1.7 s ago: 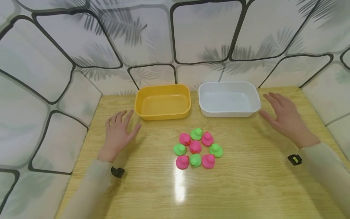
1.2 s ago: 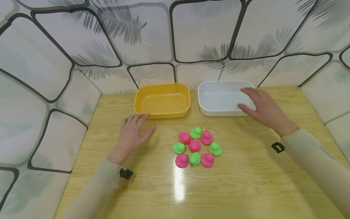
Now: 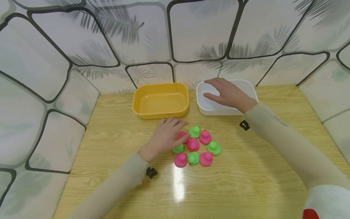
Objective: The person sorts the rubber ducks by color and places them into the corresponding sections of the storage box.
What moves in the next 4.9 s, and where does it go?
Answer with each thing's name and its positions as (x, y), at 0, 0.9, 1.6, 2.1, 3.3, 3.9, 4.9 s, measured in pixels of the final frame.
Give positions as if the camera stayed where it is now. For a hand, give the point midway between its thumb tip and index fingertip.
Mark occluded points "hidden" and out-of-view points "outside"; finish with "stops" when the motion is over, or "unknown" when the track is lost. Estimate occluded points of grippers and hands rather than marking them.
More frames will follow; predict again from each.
pink rubber duck: (205, 137) (205, 137) (207, 138) (209, 136) (180, 114) (164, 102) hidden
left hand: (189, 130) (208, 136) (208, 135) (209, 132) (179, 111) (165, 99) (161, 102)
right hand: (205, 90) (186, 95) stops

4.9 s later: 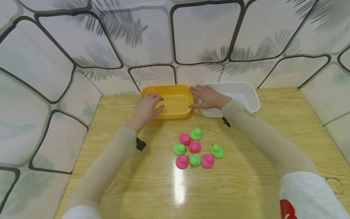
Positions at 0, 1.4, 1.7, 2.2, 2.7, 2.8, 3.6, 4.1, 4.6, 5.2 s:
pink rubber duck: (184, 139) (184, 139) (186, 140) (185, 139) (180, 136) (178, 134) (169, 118) (170, 106) (165, 100) (172, 106)
left hand: (163, 103) (186, 138) (187, 139) (186, 139) (181, 134) (180, 133) (170, 117) (170, 106) (166, 99) (166, 110)

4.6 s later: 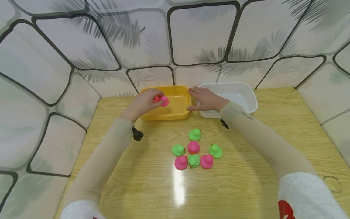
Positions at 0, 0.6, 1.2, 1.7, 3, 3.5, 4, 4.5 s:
pink rubber duck: (163, 101) (171, 107) stops
pink rubber duck: (181, 162) (181, 162) (181, 162) (181, 162) (177, 164) (170, 154) (163, 134) (157, 115)
left hand: (164, 100) (165, 111) (176, 141) (182, 159) (179, 163) (172, 152) (164, 133) (158, 114)

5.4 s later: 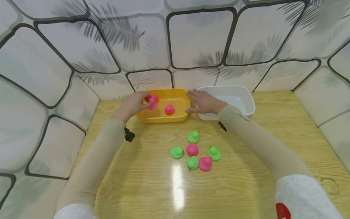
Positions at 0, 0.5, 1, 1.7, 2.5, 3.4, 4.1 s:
pink rubber duck: (151, 104) (164, 115) stops
pink rubber duck: (192, 150) (192, 150) (192, 150) (192, 150) (193, 150) (192, 149) (179, 133)
left hand: (152, 102) (155, 110) (168, 123) (188, 146) (194, 153) (194, 149) (180, 133)

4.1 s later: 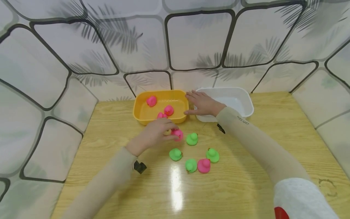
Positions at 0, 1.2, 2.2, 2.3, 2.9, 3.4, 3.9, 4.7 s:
pink rubber duck: (177, 135) (151, 107) (151, 115) stops
left hand: (178, 135) (152, 108) (153, 111) (155, 113) (172, 129) (187, 140) (196, 146) (209, 159)

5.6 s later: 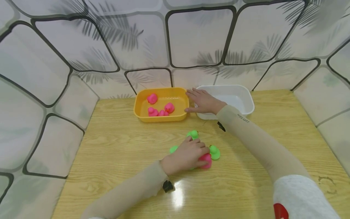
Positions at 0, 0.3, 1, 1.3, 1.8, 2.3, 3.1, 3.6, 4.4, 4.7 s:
pink rubber duck: (206, 161) (204, 155) (184, 133) (175, 124) (162, 109) (156, 99) (159, 104) (159, 104) hidden hidden
left hand: (208, 158) (206, 152) (186, 130) (177, 121) (164, 108) (158, 97) (158, 106) (163, 108) (172, 104) (178, 103)

